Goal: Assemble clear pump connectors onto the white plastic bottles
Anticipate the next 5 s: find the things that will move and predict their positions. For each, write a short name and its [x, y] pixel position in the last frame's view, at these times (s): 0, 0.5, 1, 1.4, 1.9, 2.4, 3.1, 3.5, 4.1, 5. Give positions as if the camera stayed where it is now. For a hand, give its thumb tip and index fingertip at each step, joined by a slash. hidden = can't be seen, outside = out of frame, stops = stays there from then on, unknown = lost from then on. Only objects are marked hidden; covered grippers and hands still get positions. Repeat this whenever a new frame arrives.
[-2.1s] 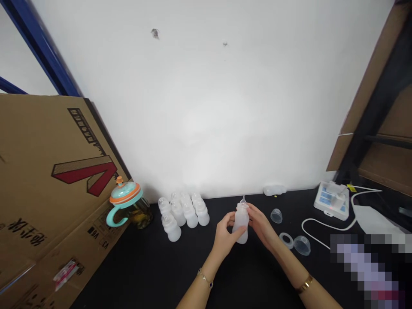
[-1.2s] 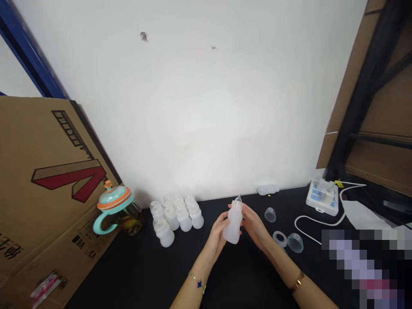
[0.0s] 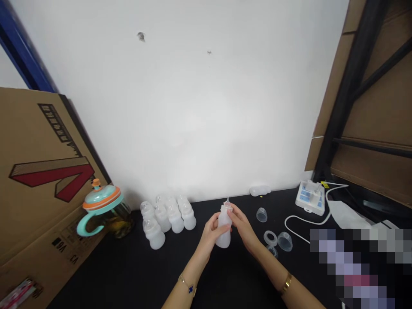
left hand: [230, 224]/[228, 215] [224, 217]/[226, 212] [227, 221]/[222, 212] stops

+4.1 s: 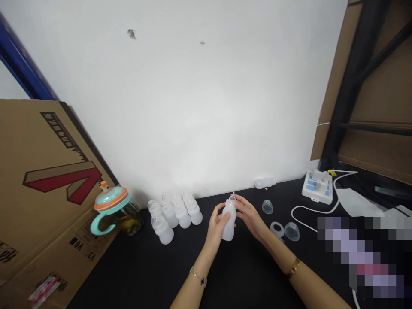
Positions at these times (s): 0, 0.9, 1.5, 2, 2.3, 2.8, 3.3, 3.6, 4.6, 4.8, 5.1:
left hand: [230, 211]/[227, 204] [232, 212]/[231, 208] [233, 214]/[230, 208] [227, 208]/[233, 210] [230, 211]/[234, 209] [230, 211]/[234, 210] [233, 212]/[232, 209] [232, 214]/[227, 207] [224, 206]/[232, 208] [225, 208]/[235, 212] [226, 208]/[235, 213]

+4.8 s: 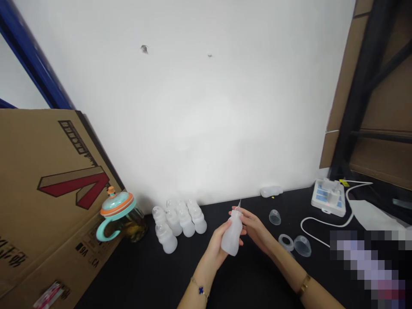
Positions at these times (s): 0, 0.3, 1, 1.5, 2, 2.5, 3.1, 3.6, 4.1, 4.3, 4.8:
white plastic bottle: [232, 236] [232, 238] [233, 232] [234, 234] [233, 240] [235, 239] [241, 247] [237, 246] [238, 239] [238, 242] [236, 237]
left hand: [231, 218]/[241, 223] [232, 219]/[242, 224] [239, 224]/[240, 221] [239, 224]/[239, 222] [231, 219]/[242, 224] [240, 225]/[244, 230] [242, 234]/[253, 241] [243, 234]/[249, 240] [247, 234]/[247, 239] [247, 234]/[247, 240] [244, 236]/[242, 229]
right hand: [241, 214]/[233, 209] [241, 216]/[234, 209] [238, 216]/[233, 211] [239, 213]/[234, 210] [240, 213]/[233, 212] [237, 214]/[232, 213] [241, 216]/[231, 220] [238, 215]/[231, 222] [235, 216]/[230, 221] [234, 216]/[229, 221] [232, 218]/[230, 220]

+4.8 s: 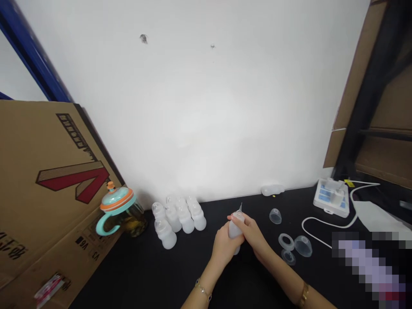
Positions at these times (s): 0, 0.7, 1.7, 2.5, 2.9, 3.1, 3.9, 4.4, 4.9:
white plastic bottle: [235, 233] [240, 246] [238, 241] [236, 230] [222, 221] [224, 221] [220, 219] [224, 222] [224, 222]
clear screw connector with pointed nozzle: [239, 215] [242, 220] [242, 220] [240, 218] [227, 210] [229, 212] [225, 211] [230, 215] [231, 216]
clear dome cap: [276, 216] [276, 216] [276, 216] [276, 216] [276, 216] [270, 214] [249, 204] [253, 203] [255, 204]
left hand: [243, 233]/[241, 226] [249, 238]/[247, 241] [246, 248]/[245, 240] [247, 232]/[244, 227] [228, 221]/[224, 219] [226, 220]/[223, 219] [222, 220]/[219, 220] [226, 222]/[222, 221] [226, 223]/[222, 223]
right hand: [231, 215]/[229, 217] [232, 217]/[230, 217] [231, 227]/[230, 226] [229, 221]/[228, 219] [247, 203]/[246, 196] [262, 206]/[262, 198] [254, 198]/[250, 200] [258, 197]/[258, 197] [260, 196]/[261, 194]

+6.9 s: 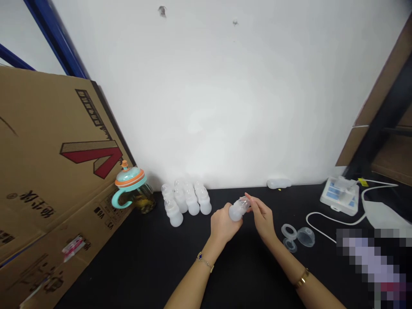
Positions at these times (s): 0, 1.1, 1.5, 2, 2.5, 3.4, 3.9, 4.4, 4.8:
white plastic bottle: [235, 213] [253, 224] [234, 209] [230, 205] [216, 196] stops
clear screw connector with pointed nozzle: [240, 207] [254, 214] [235, 203] [229, 197] [216, 189] stops
clear dome cap: [244, 203] [242, 206] [228, 198] [225, 192] [211, 186] stops
white plastic bottle: [279, 183] [279, 183] [279, 183] [279, 183] [279, 183] [279, 183] [279, 183] [276, 181] [268, 185]
left hand: [238, 216]/[233, 213] [243, 215]/[239, 201] [231, 206]/[227, 193] [230, 204]/[216, 188] [237, 211]/[234, 205] [224, 204]/[220, 199] [225, 204]/[222, 200] [226, 204]/[225, 203] [226, 202]/[226, 201]
right hand: [251, 198]/[243, 194] [242, 207]/[238, 196] [237, 208]/[238, 192] [233, 214]/[231, 208] [249, 202]/[246, 200] [279, 199]/[283, 198] [283, 201]/[287, 195] [281, 186]/[273, 180] [271, 187]/[263, 182]

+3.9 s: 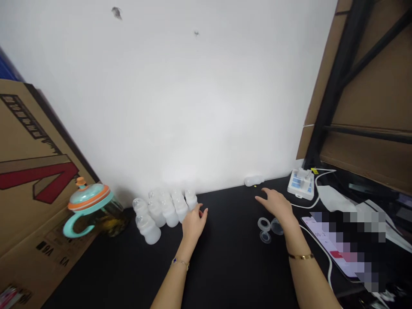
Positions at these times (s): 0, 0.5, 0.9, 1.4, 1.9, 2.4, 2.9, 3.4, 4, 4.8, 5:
white plastic bottle: [254, 180] [252, 179] [245, 183] [207, 200] [212, 207] [212, 209] [209, 207] stops
clear connector parts (ring, nozzle and cap): [267, 227] [267, 227] [267, 227] [267, 227] [267, 227] [265, 226] [254, 218] [246, 215] [227, 208] stops
left hand: [205, 208]/[203, 205] [206, 208]/[206, 207] [206, 207]/[207, 206] [204, 199]/[208, 199] [216, 217]/[211, 204] [216, 218]/[211, 208] [216, 215]/[204, 199] [216, 209]/[205, 196] stops
right hand: [258, 196]/[262, 190] [256, 183]/[250, 178] [248, 185]/[241, 181] [218, 208]/[206, 200] [249, 200]/[246, 193] [259, 226]/[262, 214] [253, 219]/[258, 223] [246, 215]/[253, 226] [226, 206]/[232, 213] stops

